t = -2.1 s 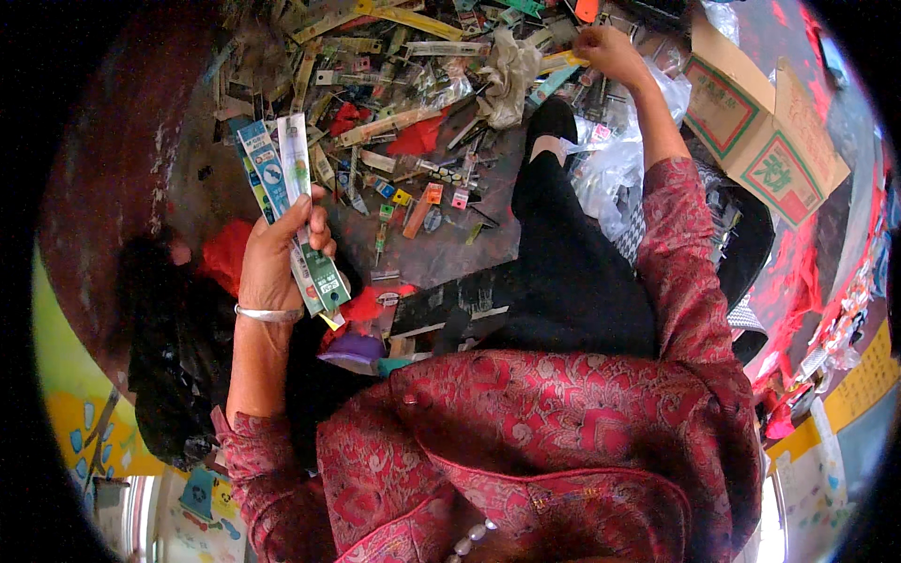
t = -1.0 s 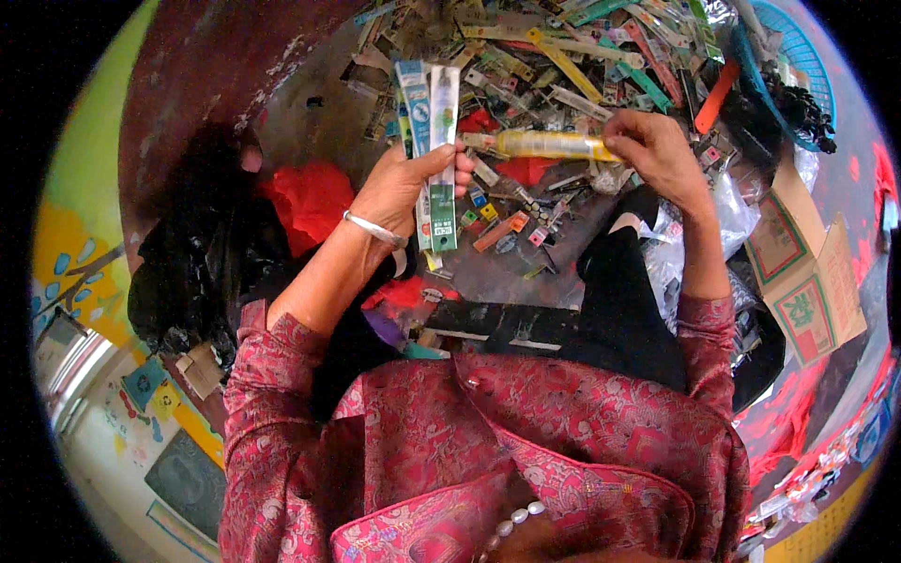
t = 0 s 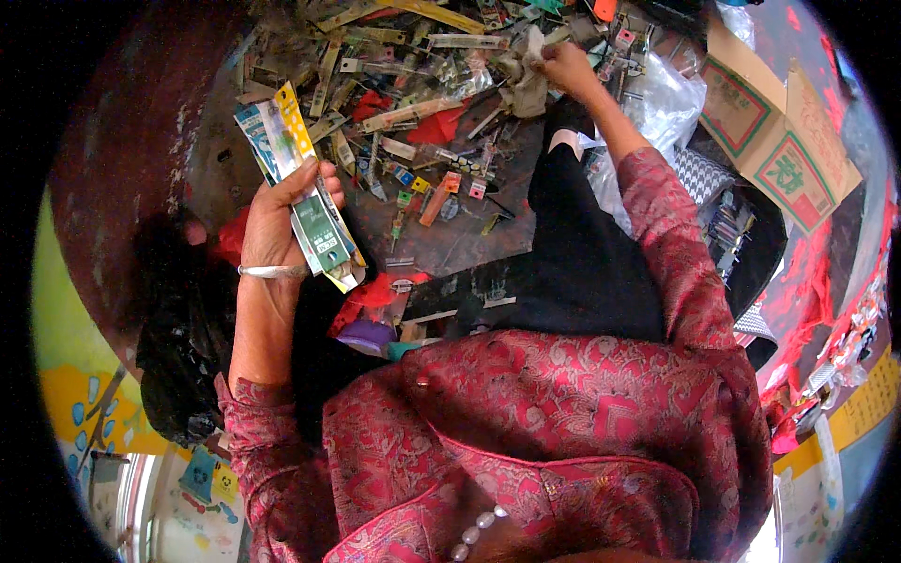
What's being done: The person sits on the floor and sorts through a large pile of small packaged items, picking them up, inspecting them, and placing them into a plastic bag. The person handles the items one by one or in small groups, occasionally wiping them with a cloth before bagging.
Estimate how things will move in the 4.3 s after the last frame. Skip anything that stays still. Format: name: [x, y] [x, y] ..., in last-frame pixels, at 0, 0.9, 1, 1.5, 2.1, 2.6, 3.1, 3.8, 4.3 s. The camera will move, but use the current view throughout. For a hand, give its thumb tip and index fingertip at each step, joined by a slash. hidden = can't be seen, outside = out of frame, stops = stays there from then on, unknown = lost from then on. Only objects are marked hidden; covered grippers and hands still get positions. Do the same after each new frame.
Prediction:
bundle of long blue and green packets: [301, 194] [212, 183] [206, 157] [184, 216] [195, 187] [318, 279] [294, 330] [319, 338] [331, 286]
yellow polka-dot packet: [304, 148] [237, 147] [223, 147] [204, 222] [206, 187] [355, 291] [303, 331] [355, 367] [355, 308]
white wiping cloth: [528, 76] [88, 155] [256, 175] [278, 262] [309, 266] [250, 292] [430, 88] [222, 221] [356, 77]
left hand: [306, 157]/[317, 160] [291, 201]/[299, 157] [293, 195]/[300, 163] [187, 187]/[202, 185] [202, 168]/[226, 143] [313, 203]/[313, 162] [320, 350]/[324, 317] [339, 333]/[350, 321] [368, 322]/[387, 305]
right hand: [530, 62]/[547, 59] [159, 167]/[200, 78] [236, 126]/[290, 85] [194, 277]/[195, 143] [208, 313]/[227, 261] [226, 317]/[224, 266] unknown

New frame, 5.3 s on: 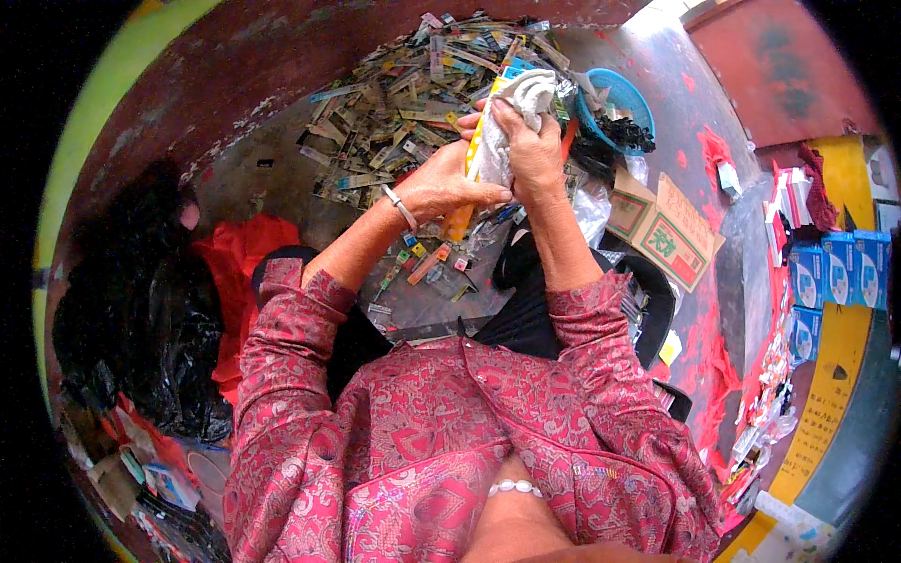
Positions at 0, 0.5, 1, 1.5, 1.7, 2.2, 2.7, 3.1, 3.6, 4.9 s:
bundle of long blue and green packets: [489, 141] [489, 158] [476, 167] [480, 148] [466, 138] [488, 138] [469, 150] [463, 132] [465, 141] [476, 173]
yellow polka-dot packet: [473, 158] [476, 167] [464, 156] [462, 150] [439, 147] [464, 154] [451, 148] [434, 142] [438, 149] [475, 131]
white wiping cloth: [518, 113] [549, 123] [511, 112] [537, 111] [602, 110] [567, 80] [495, 95] [526, 126] [513, 119] [547, 91]
left hand: [513, 195]/[512, 169] [507, 195]/[497, 196] [491, 167]/[501, 180] [493, 172]/[502, 181] [475, 156]/[482, 160] [494, 180]/[496, 178] [484, 175]/[489, 173] [462, 146]/[487, 139] [455, 148]/[480, 170] [490, 194]/[491, 199]
right hand: [497, 104]/[485, 101] [578, 82]/[554, 80] [490, 111]/[488, 105] [532, 98]/[528, 97] [604, 87]/[600, 80] [544, 84]/[559, 75] [502, 108]/[519, 54] [536, 90]/[513, 85] [504, 108]/[454, 89] [538, 87]/[563, 65]

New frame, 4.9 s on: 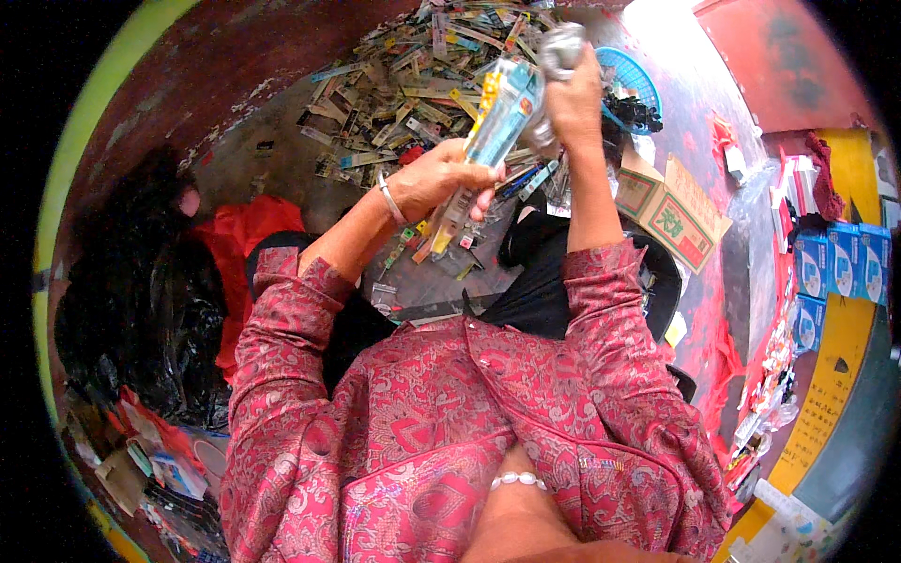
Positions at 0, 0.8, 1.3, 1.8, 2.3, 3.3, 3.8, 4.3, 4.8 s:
bundle of long blue and green packets: [486, 148] [446, 78] [458, 122] [441, 180] [452, 153] [463, 140] [474, 136] [476, 139] [463, 155]
yellow polka-dot packet: [484, 106] [421, 59] hidden hidden hidden [500, 92] [506, 98] [497, 122] hidden
white wiping cloth: [558, 68] [481, 110] [523, 108] [492, 134] [466, 91] [506, 128] [517, 132] [523, 115] [477, 97]
left hand: [500, 169]/[500, 175] [466, 96]/[485, 110] [411, 78]/[458, 121] [475, 167]/[477, 170] [481, 155]/[483, 153] [485, 163]/[473, 161] [491, 157]/[490, 158] [493, 157]/[504, 152] [490, 162]/[495, 149]
right hand: [548, 63]/[574, 42] [447, 146]/[447, 133] [510, 123]/[506, 107] [505, 124]/[496, 111] [459, 126]/[470, 78] [479, 111]/[477, 105] [489, 110]/[490, 102] [498, 96]/[494, 93] [475, 107]/[490, 60]

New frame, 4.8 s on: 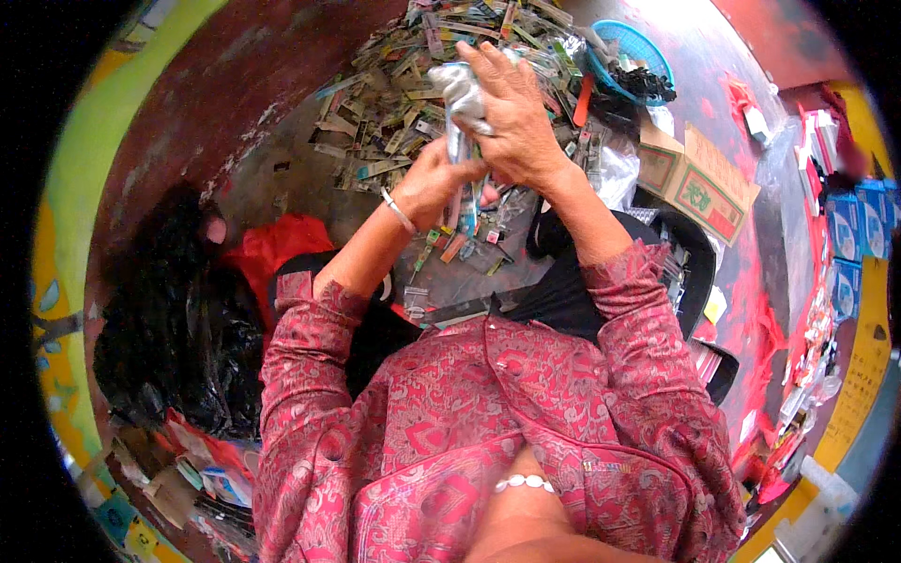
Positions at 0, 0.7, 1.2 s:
bundle of long blue and green packets: [463, 158] [465, 148] [464, 138]
white wiping cloth: [463, 99] [487, 83] [565, 108]
left hand: [490, 161]/[494, 146] [487, 167]/[490, 156] [476, 168]/[481, 161]
right hand: [463, 109]/[469, 60] [476, 94]/[485, 55] [581, 62]/[572, 62]

